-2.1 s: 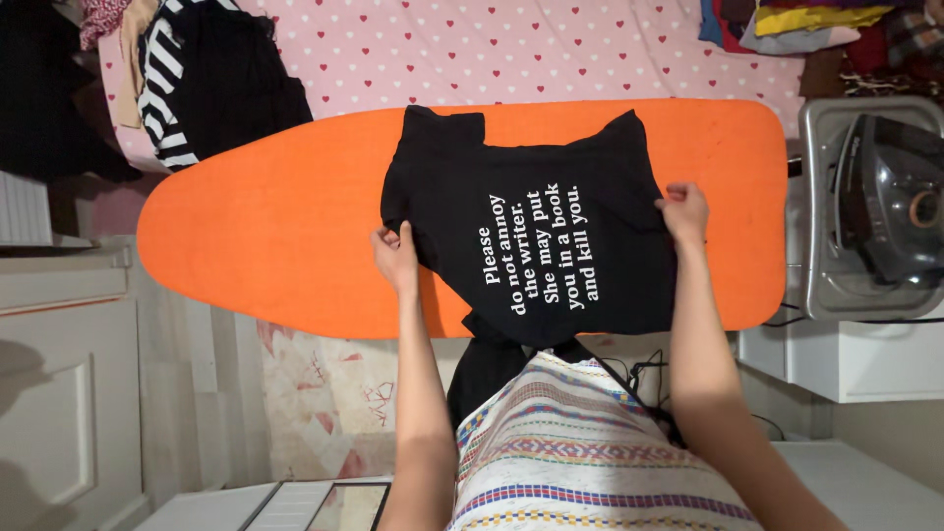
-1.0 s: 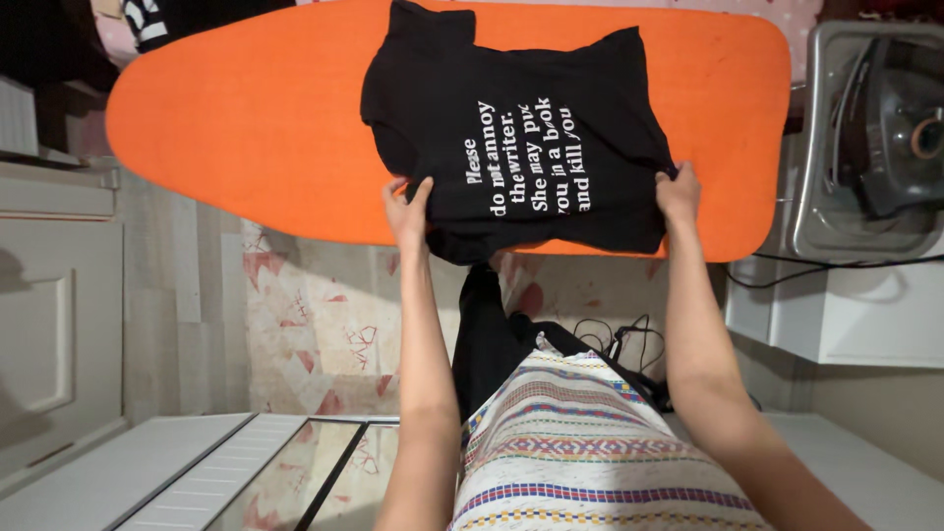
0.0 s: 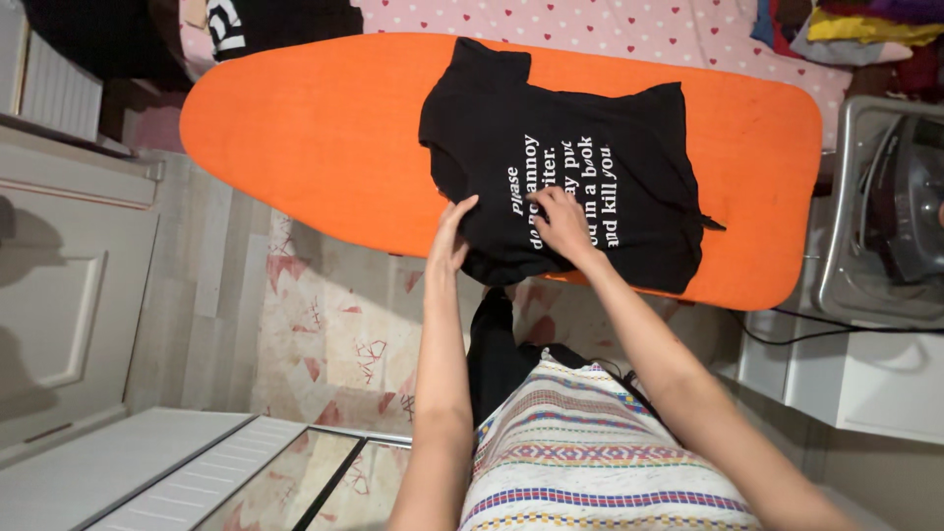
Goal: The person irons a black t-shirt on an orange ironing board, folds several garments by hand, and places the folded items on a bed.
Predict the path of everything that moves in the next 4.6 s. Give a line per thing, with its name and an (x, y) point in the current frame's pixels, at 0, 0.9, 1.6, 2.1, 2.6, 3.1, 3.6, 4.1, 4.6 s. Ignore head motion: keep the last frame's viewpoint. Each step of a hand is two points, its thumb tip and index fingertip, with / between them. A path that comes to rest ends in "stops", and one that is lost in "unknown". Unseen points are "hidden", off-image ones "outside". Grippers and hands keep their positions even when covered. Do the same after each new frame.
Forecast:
black t-shirt with white lettering: (561, 180) (544, 182) (543, 172) stops
dark grey steam iron: (912, 204) (912, 204) (912, 204) (912, 204) outside (911, 228) (871, 211) (716, 198) (586, 190)
left hand: (471, 200)/(472, 196) (443, 174)/(425, 158) (677, 155)/(678, 148) (859, 186)/(867, 178) outside outside (863, 172)/(868, 166) (672, 190)/(674, 183) (501, 201)/(500, 193)
right hand: (537, 218)/(532, 196) (549, 201)/(547, 178) (720, 199)/(738, 173) (932, 224)/outside outside outside outside (802, 209)/(805, 182) (608, 195)/(617, 170)

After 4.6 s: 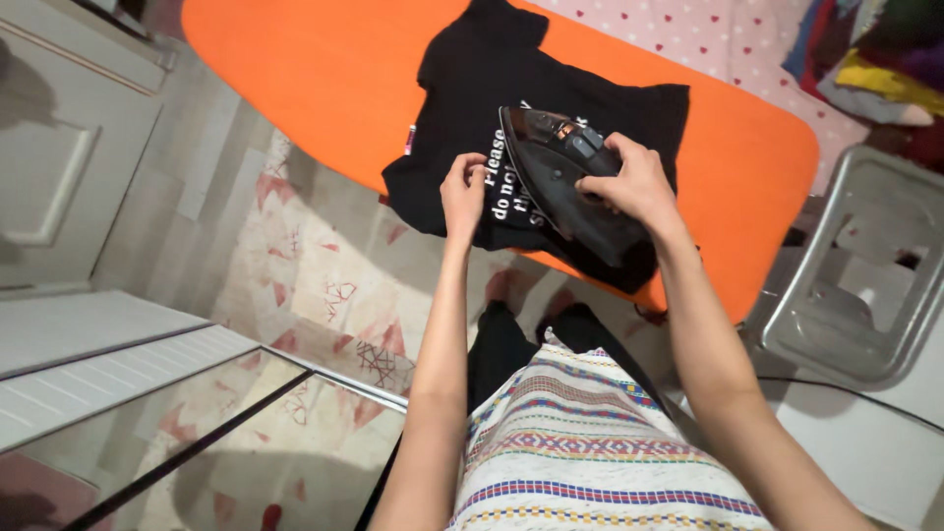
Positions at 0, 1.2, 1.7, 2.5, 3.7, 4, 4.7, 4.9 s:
black t-shirt with white lettering: (528, 140) (559, 171) (553, 172) (549, 165) (561, 173) (558, 173) (558, 174) (555, 167)
dark grey steam iron: (572, 184) (538, 94) (533, 101) (538, 90) (547, 95) (534, 77) stops
left hand: (480, 167)/(482, 159) (445, 92)/(429, 72) (417, 75)/(416, 70) (413, 65)/(407, 69) (450, 29)/(445, 40) (450, 32)/(443, 40) (449, 37)/(438, 50) (441, 46)/(432, 63)
right hand: (583, 185)/(599, 163) (530, 74)/(537, 46) (515, 73)/(524, 49) (528, 57)/(532, 35) (539, 52)/(544, 41) (529, 38)/(533, 21) (533, 42)/(539, 33) (536, 37)/(538, 23)

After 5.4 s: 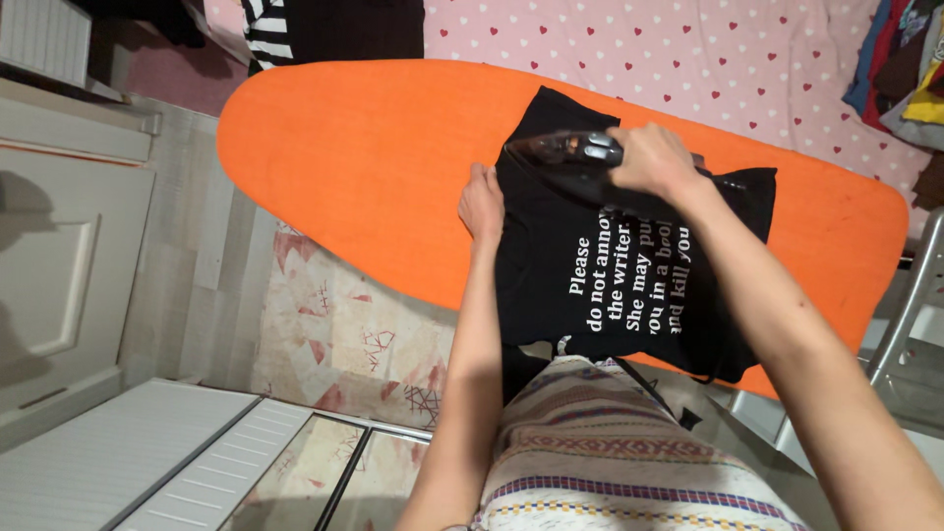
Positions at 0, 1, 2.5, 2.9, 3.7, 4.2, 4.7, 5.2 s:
black t-shirt with white lettering: (627, 248) (622, 238) (619, 245) (615, 243) (618, 246) (613, 239) (608, 235) (615, 241)
dark grey steam iron: (590, 162) (583, 161) (565, 191) (624, 156) (617, 151) (604, 161) (575, 133) (649, 154)
left hand: (491, 164)/(485, 173) (484, 183)/(476, 188) (503, 131)/(498, 130) (500, 133)/(495, 135) (504, 136)/(497, 138) (497, 159)/(484, 170) (488, 159)/(479, 166) (499, 158)/(488, 150)
right hand: (615, 171)/(612, 144) (605, 166)/(605, 144) (597, 196)/(584, 180) (649, 168)/(643, 143) (646, 152)/(644, 131) (636, 169)/(619, 142) (595, 132)/(593, 107) (672, 157)/(681, 143)

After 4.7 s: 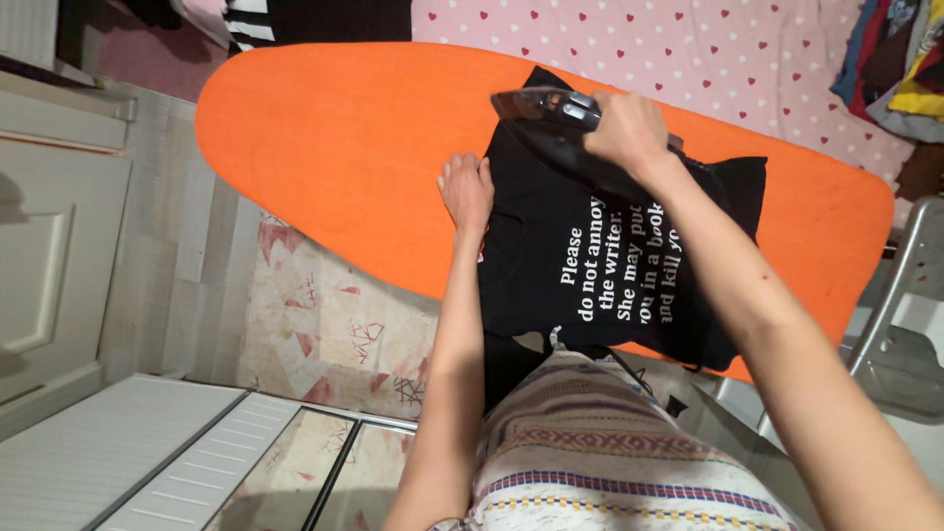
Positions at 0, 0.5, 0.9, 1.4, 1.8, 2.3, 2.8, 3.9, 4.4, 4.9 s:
black t-shirt with white lettering: (608, 236) (615, 241) (612, 259) (609, 255) (603, 252) (596, 250) (601, 242) (610, 242) (630, 240) (601, 235)
dark grey steam iron: (575, 133) (650, 155) (673, 201) (670, 229) (666, 237) (672, 261) (717, 276) (810, 281) (820, 280) (820, 280)
left hand: (486, 158)/(476, 164) (497, 156)/(485, 148) (535, 120)/(519, 120) (505, 116)/(489, 109) (491, 151)/(472, 120) (648, 158)/(650, 154) (668, 146)/(663, 142) (716, 228)/(711, 225) (691, 202)/(696, 167) (717, 183)/(722, 174)
right hand: (596, 131)/(594, 106) (675, 159)/(685, 144) (706, 218)/(712, 195) (701, 246)/(706, 228) (704, 255)/(701, 225) (701, 281)/(704, 253) (748, 302)/(757, 274) (834, 286)/(868, 269) (758, 207)/(770, 194) (700, 186)/(723, 176)

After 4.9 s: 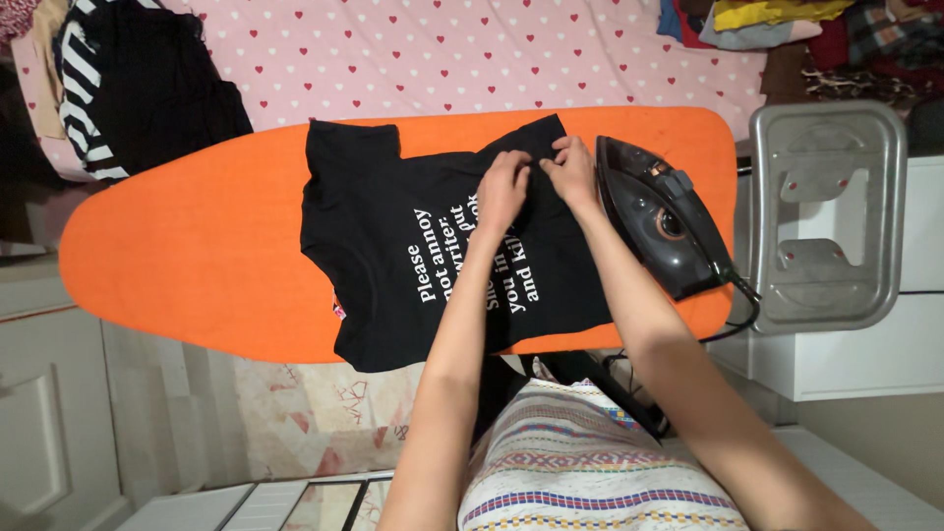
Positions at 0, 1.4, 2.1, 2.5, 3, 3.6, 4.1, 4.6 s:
black t-shirt with white lettering: (457, 248) (447, 257) (446, 259) (444, 261) (448, 259) (461, 249) (478, 255) (471, 254)
left hand: (525, 166)/(526, 157) (502, 140)/(502, 132) (496, 168)/(496, 159) (495, 174)/(497, 166) (474, 170)/(473, 161) (430, 195)/(428, 169) (371, 185)/(345, 165) (388, 246)/(349, 245)
right hand: (544, 165)/(559, 147) (544, 214)/(554, 185) (502, 220)/(509, 190) (519, 204)/(534, 151) (484, 212)/(491, 186) (562, 153)/(570, 143) (541, 193)/(563, 177) (523, 203)/(534, 188)

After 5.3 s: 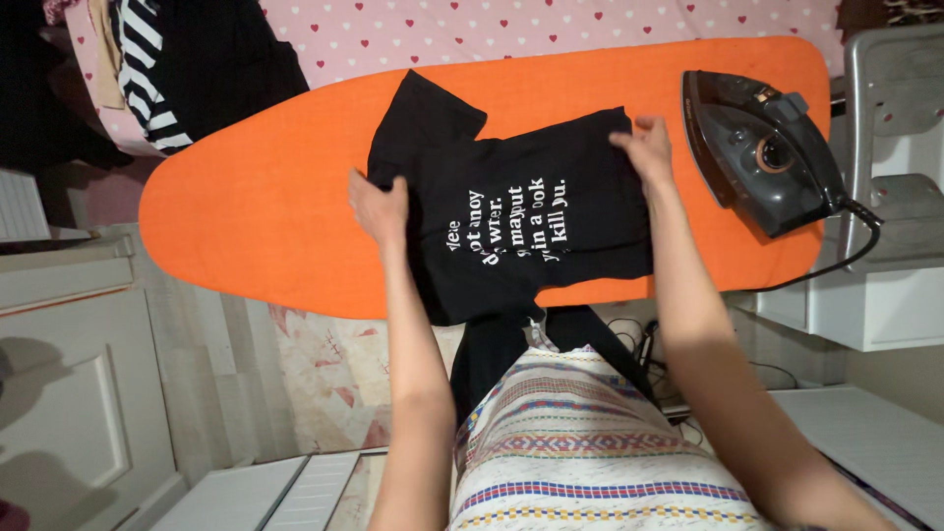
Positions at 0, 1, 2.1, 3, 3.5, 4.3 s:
black t-shirt with white lettering: (513, 214) (508, 205) (508, 205) (517, 204) (519, 195) (542, 211)
left hand: (397, 180)/(347, 170) (479, 152)/(491, 127) (475, 120)/(466, 94) (592, 224)/(608, 186) (579, 276)/(570, 263) (583, 299)/(572, 277)
right hand: (615, 141)/(637, 125) (564, 152)/(565, 124) (620, 158)/(630, 138) (653, 212)/(654, 198) (646, 222)/(659, 206) (664, 234)/(659, 222)

